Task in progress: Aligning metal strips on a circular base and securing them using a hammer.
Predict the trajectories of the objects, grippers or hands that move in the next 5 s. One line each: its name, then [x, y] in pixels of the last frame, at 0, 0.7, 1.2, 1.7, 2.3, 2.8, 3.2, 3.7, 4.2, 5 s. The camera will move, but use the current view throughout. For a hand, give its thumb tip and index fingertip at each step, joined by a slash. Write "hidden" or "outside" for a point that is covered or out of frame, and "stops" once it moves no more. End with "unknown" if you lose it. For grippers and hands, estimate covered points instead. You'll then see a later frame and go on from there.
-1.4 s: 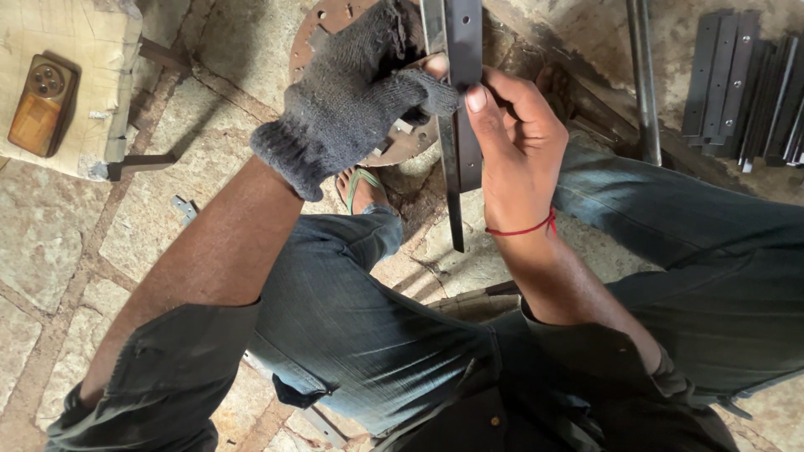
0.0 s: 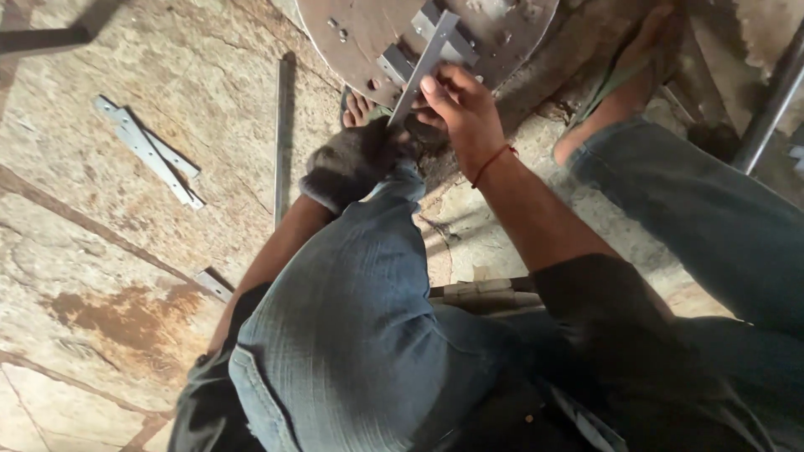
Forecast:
flat metal strip with holes: [422, 69] [408, 72] [411, 64] [421, 65] [423, 77] [428, 76] [424, 81] [423, 82] [424, 83] [436, 86]
blue and silver hammer: [773, 100] [766, 140] outside [523, 89] [474, 90] [476, 72] [468, 88] [458, 92] [470, 82] [499, 114]
left hand: [401, 141]/[398, 129] [379, 128]/[366, 119] [378, 124]/[367, 115] [386, 123]/[368, 89] [387, 114]/[389, 87] [395, 120]/[387, 84] [391, 123]/[376, 89] [390, 121]/[383, 90] [395, 118]/[379, 92] [399, 133]/[378, 101]
right hand: [429, 79]/[422, 78] outside [773, 38]/[789, 60] [515, 160]/[543, 150] [494, 158]/[520, 158] [495, 150]/[518, 150] [488, 156]/[512, 154] [482, 161]/[506, 158] [491, 157]/[515, 156] [497, 169]/[527, 163]

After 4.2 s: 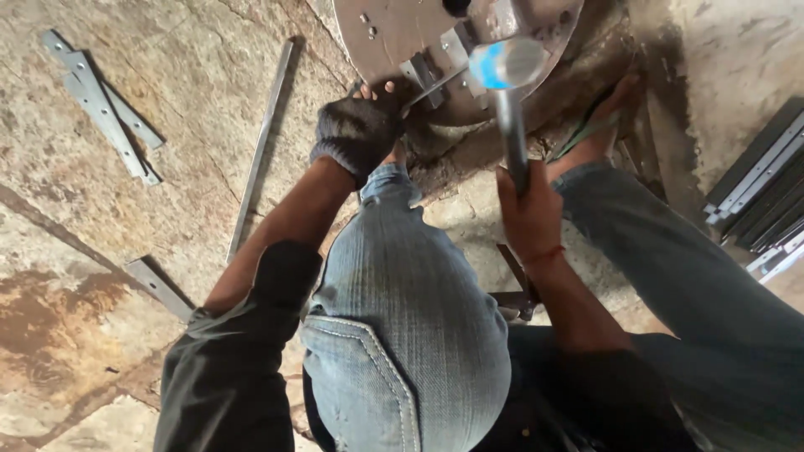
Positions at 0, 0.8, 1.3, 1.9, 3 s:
blue and silver hammer: [507, 100] [529, 136] [527, 124] [492, 108] [515, 110]
left hand: [400, 112]/[386, 82] [394, 127]/[378, 90] [395, 128]/[379, 89] [405, 105]/[403, 90] [392, 128]/[384, 88]

